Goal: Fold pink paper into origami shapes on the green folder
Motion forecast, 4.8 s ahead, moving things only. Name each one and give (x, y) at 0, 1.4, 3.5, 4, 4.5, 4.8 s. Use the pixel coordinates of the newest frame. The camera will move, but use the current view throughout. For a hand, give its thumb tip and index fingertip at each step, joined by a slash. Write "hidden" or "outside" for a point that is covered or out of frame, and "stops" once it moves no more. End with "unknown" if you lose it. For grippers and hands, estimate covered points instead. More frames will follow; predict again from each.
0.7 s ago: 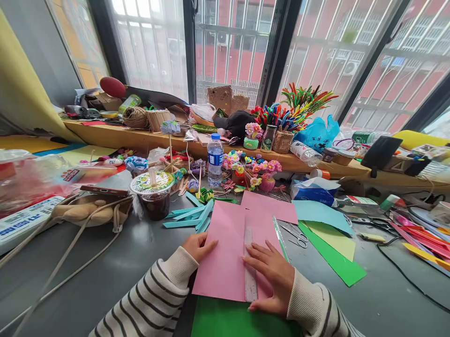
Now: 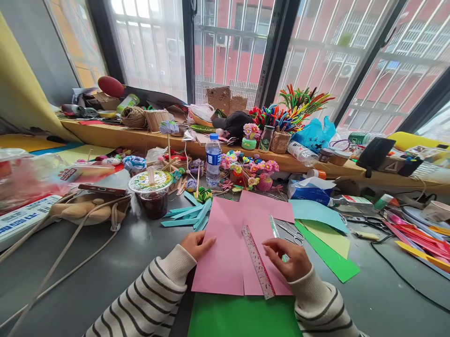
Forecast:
wide pink paper sheet: (220, 246) (227, 242) (237, 242) (217, 241) stops
clear plastic ruler: (257, 260) (247, 262) hidden (268, 263) (285, 264) (285, 260)
left hand: (217, 238)/(216, 242) (223, 234)/(217, 242) (231, 230)/(227, 240) (215, 233)/(214, 235) (216, 234)/(211, 244) (216, 234)/(213, 243)
right hand: (267, 252)/(262, 249) (248, 264)/(243, 242) unknown

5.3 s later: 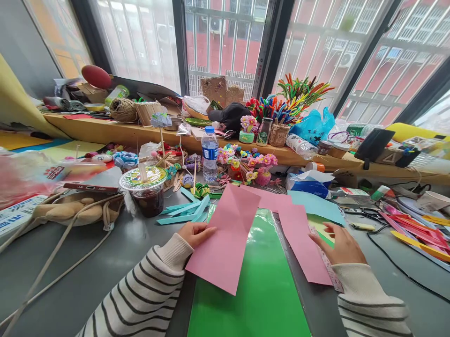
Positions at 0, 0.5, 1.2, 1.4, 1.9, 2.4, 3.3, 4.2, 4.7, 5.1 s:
wide pink paper sheet: (226, 238) (252, 230) (236, 232) (238, 235) (247, 259) (249, 253) (250, 252) (251, 251) (250, 252) (251, 255)
left hand: (218, 229)/(216, 236) (235, 232)/(236, 229) (224, 210)/(227, 217) (229, 225)/(228, 219) (237, 240)/(237, 239) (238, 235)/(234, 234) (237, 233)/(235, 236) stops
right hand: (310, 233)/(319, 225) (270, 213)/(268, 209) (249, 240)/(236, 228) (257, 241)/(248, 217) (258, 233)/(248, 226) (247, 240)/(250, 232) (247, 240)/(251, 232) (259, 227)/(261, 235) (259, 228)/(260, 235) (263, 225)/(264, 233)

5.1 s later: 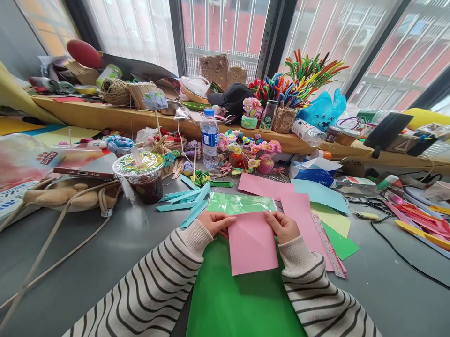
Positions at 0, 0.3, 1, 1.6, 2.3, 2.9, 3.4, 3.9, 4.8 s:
wide pink paper sheet: (252, 242) (252, 242) (251, 264) (253, 266) (248, 289) (246, 282) (243, 271) (247, 269) (241, 260)
left hand: (238, 218)/(236, 223) (238, 218)/(236, 224) (242, 235)/(239, 238) (241, 238)/(237, 241) (245, 237)/(240, 242) (241, 235)/(235, 239) (240, 235)/(234, 237) (241, 233)/(236, 237) (238, 228)/(233, 232)
right hand: (265, 213)/(266, 221) (265, 212)/(268, 224) (254, 222)/(259, 234) (255, 226)/(259, 234) (241, 246)/(249, 251) (244, 242)/(250, 248) (256, 240)/(261, 244) (252, 235)/(250, 235) (272, 220)/(268, 224)

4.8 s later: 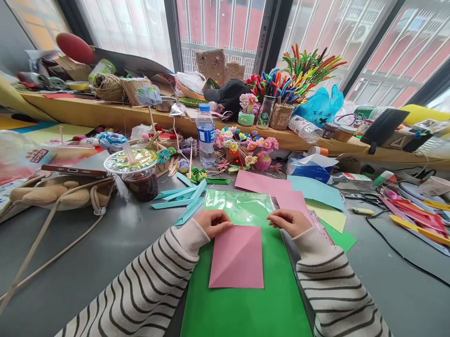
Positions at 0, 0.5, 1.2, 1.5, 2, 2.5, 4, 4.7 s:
wide pink paper sheet: (237, 256) (242, 269) (255, 261) (255, 261) (243, 268) (240, 260) (245, 254) (250, 216)
left hand: (234, 225)/(229, 229) (240, 235)/(238, 238) (235, 231)/(233, 234) (234, 229)/(231, 232) (242, 234)/(240, 239) (236, 229)/(234, 235) (236, 224)/(236, 229) (235, 213)/(234, 214)
right hand: (268, 217)/(264, 221) (245, 236)/(242, 240) (258, 230)/(257, 234) (260, 230)/(258, 234) (246, 234)/(244, 239) (265, 219)/(262, 220) (254, 227)/(252, 230) (270, 207)/(267, 207)

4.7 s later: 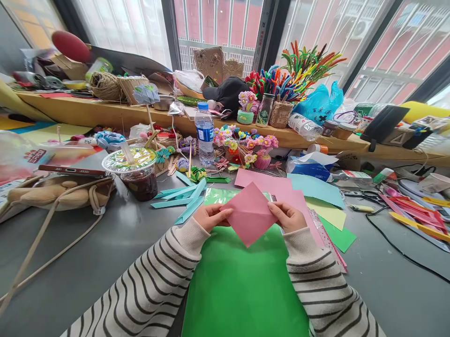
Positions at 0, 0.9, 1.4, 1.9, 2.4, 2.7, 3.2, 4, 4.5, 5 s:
wide pink paper sheet: (250, 214) (249, 217) (245, 228) (238, 226) (252, 209) (246, 206) (235, 201) (252, 201) (244, 208) (238, 221)
left hand: (235, 211)/(234, 212) (233, 211)/(231, 215) (236, 215)/(235, 219) (233, 216)/(237, 215) (236, 216)/(234, 215) (238, 222)/(236, 225) (237, 221)/(234, 226) (238, 222)/(237, 231) (236, 219)/(235, 233) (229, 207)/(229, 207)
right hand: (270, 205)/(267, 205) (262, 210)/(265, 199) (241, 239)/(236, 210) (235, 269)/(234, 207) (255, 215)/(250, 215) (246, 227)/(245, 228) (256, 222)/(256, 226) (260, 219)/(261, 224) (251, 226)/(254, 231) (259, 220)/(264, 230)

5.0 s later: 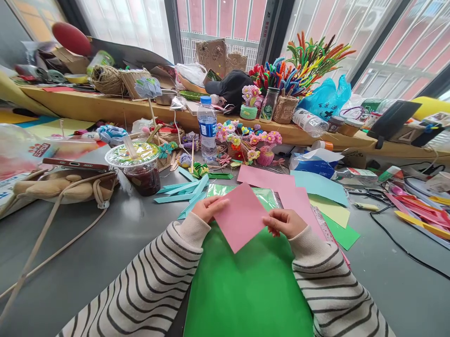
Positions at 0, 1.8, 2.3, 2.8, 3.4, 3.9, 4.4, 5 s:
wide pink paper sheet: (240, 217) (264, 221) (259, 229) (247, 215) (249, 229) (246, 220) (248, 204) (252, 218)
left hand: (232, 203)/(232, 203) (247, 234)/(249, 200) (263, 259)/(241, 195) (251, 222)/(235, 192) (252, 247)/(265, 217) (253, 238)/(257, 212) (234, 209)/(234, 200) (232, 209)/(229, 194)

